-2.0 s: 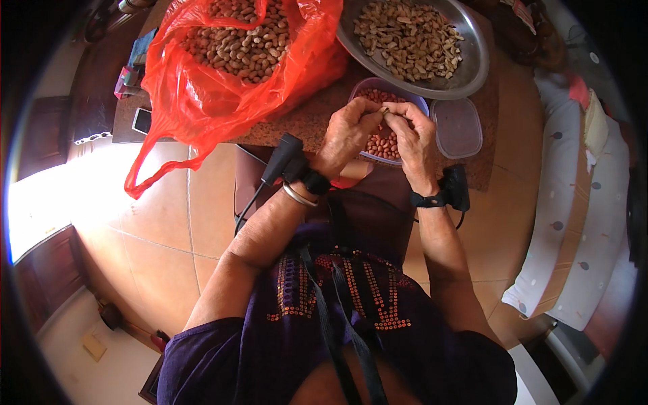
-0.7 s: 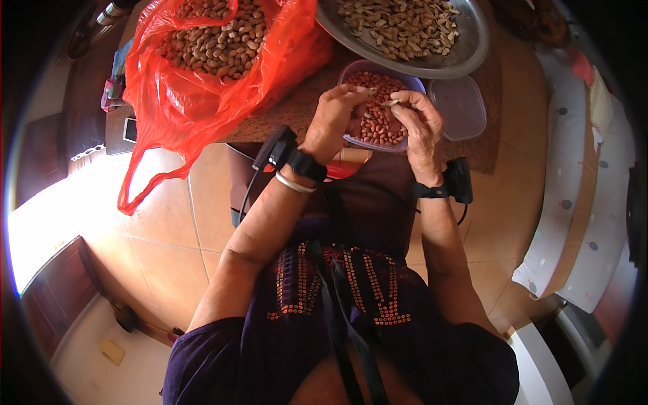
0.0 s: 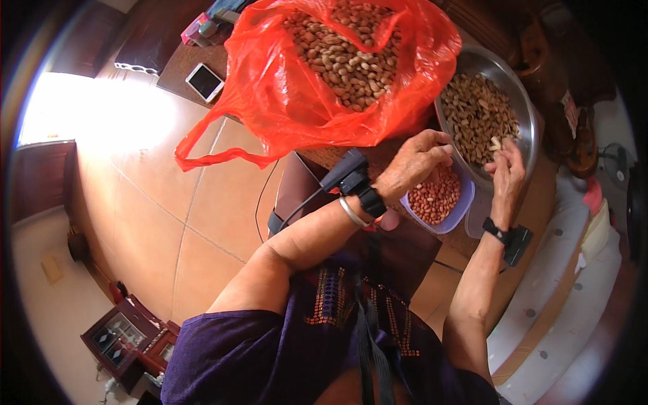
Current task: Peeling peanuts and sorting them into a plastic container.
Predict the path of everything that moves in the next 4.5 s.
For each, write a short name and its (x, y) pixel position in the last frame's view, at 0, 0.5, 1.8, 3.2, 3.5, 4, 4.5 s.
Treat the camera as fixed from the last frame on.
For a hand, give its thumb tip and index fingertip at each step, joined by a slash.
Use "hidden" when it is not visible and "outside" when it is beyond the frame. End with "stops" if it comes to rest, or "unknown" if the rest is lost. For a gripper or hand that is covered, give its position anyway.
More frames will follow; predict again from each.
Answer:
peanut pod: hidden hidden hidden (383, 77) (433, 142) (446, 191) (447, 181)
left hand: (448, 144)/(449, 140) (369, 121)/(381, 117) (371, 128)/(381, 121) (363, 100)/(357, 76) (424, 146)/(427, 134) (441, 189)/(444, 184) (438, 173)/(440, 184)
right hand: (497, 150)/(497, 139) (382, 83)/(390, 81) (378, 99)/(380, 93) (396, 79)/(396, 76) (438, 145)/(437, 139) (452, 195)/(448, 188) (456, 193)/(451, 185)

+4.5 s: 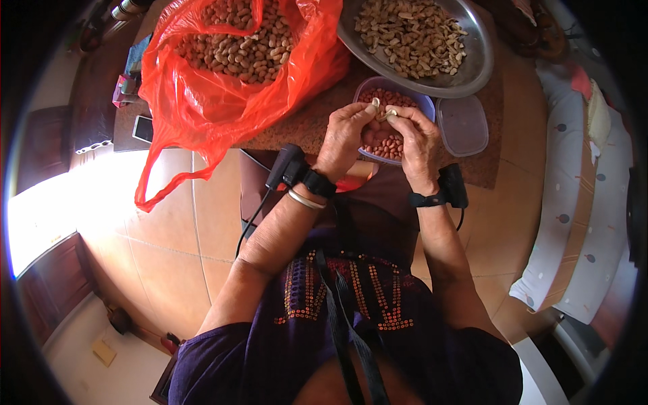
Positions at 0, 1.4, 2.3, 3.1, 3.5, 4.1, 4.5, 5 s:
peanut pod: hidden hidden hidden (234, 85) (326, 95) (372, 86) (382, 87) (375, 100)
left hand: (372, 103)/(381, 113) (279, 93)/(270, 81) (254, 82)/(245, 68) (238, 107)/(231, 86) (320, 102)/(323, 88) (368, 92)/(376, 86) (382, 102)/(382, 92) (370, 101)/(370, 96)
right hand: (398, 114)/(388, 109) (286, 34)/(279, 31) (270, 42)/(272, 43) (238, 80)/(243, 79) (336, 77)/(330, 86) (384, 93)/(381, 87) (391, 93)/(386, 85) (379, 104)/(379, 92)

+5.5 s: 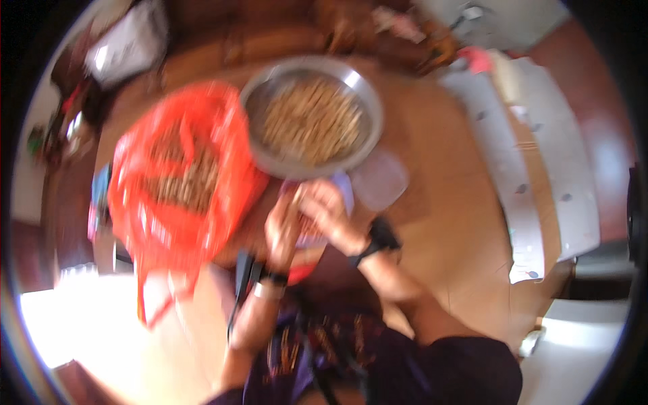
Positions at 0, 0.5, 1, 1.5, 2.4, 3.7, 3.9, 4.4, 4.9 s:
peanut pod: (298, 195) (316, 202) (311, 193) hidden hidden hidden hidden hidden hidden
peanut pod: hidden hidden hidden hidden hidden (291, 200) (295, 197) (302, 195) (310, 192)
left hand: (297, 199)/(304, 187) (297, 191)/(311, 192) (303, 195)/(309, 192) (223, 206)/(226, 195) (228, 197)/(234, 199) (290, 205)/(293, 204) (292, 197)/(295, 201) (283, 203)/(291, 196) (289, 186)/(304, 193)
right hand: (304, 193)/(302, 192) (327, 196)/(324, 195) (315, 193)/(306, 181) (247, 135)/(241, 126) (231, 201)/(233, 197) (296, 203)/(294, 196) (299, 197)/(297, 194) (292, 206)/(287, 201) (316, 189)/(310, 187)

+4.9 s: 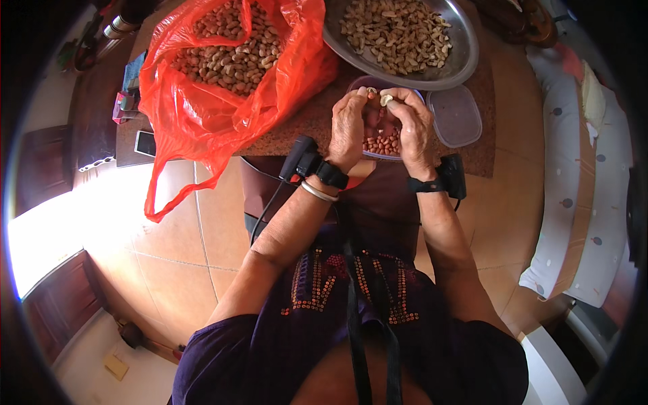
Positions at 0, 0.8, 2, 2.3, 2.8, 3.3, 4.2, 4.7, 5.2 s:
peanut pod: (385, 99) (421, 49) hidden hidden hidden hidden hidden hidden hidden
peanut pod: hidden hidden hidden (287, 79) (323, 87) (341, 90) (365, 95) (376, 86) (410, 97)
left hand: (361, 86)/(376, 99) (381, 67)/(381, 67) (233, 85)/(237, 76) (282, 79)/(284, 72) (315, 90)/(322, 85) (349, 81)/(352, 65) (364, 91)/(369, 90) (367, 82)/(377, 86) (367, 94)/(372, 97)
right hand: (395, 97)/(386, 93) (416, 50)/(413, 36) (251, 52)/(249, 51) (300, 84)/(285, 75) (339, 90)/(328, 88) (362, 67)/(354, 59) (374, 95)/(372, 88) (387, 87)/(384, 82) (421, 94)/(410, 96)

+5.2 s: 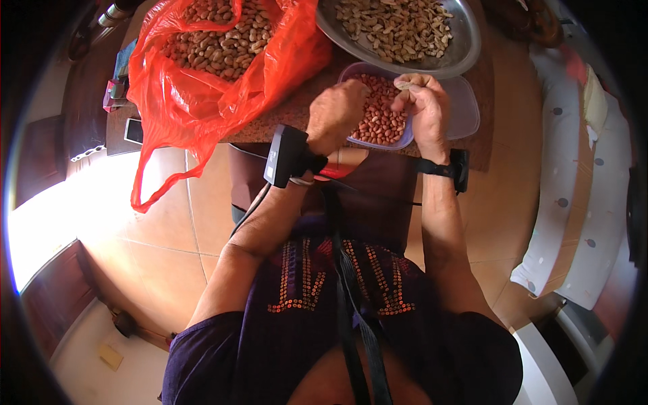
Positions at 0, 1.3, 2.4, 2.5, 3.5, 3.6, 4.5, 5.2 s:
peanut pod: hidden hidden (350, 74) (357, 74) (371, 84) (369, 86) (364, 90) (371, 92)
left hand: (358, 80)/(363, 83) (241, 91)/(249, 78) (342, 73)/(351, 72) (350, 75)/(358, 74) (366, 85)/(369, 76) (364, 86)/(365, 80) (357, 90)/(361, 87) (366, 89)/(374, 94)
right hand: (416, 82)/(404, 83) (262, 15)/(257, 16) (357, 73)/(354, 63) (364, 75)/(362, 65) (377, 86)/(374, 81) (376, 86)/(372, 82) (370, 92)/(369, 85) (375, 96)/(377, 92)

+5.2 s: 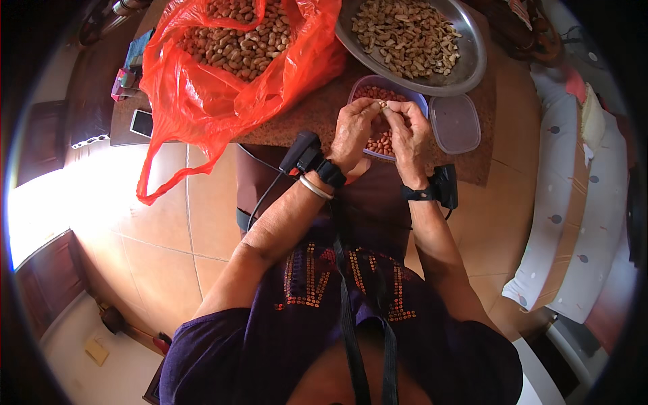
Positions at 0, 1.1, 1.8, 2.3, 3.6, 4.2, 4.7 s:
peanut pod: (383, 104) (395, 82) hidden hidden hidden hidden hidden
left hand: (378, 101)/(385, 106) (389, 82)/(397, 84) (249, 75)/(259, 62) (301, 76)/(304, 62) (363, 94)/(363, 92) (366, 92)/(373, 95) (366, 90)/(373, 101)
right hand: (387, 108)/(388, 104) (399, 80)/(394, 68) (263, 33)/(257, 26) (314, 74)/(309, 65) (371, 88)/(368, 87) (379, 89)/(379, 87) (375, 93)/(375, 91)

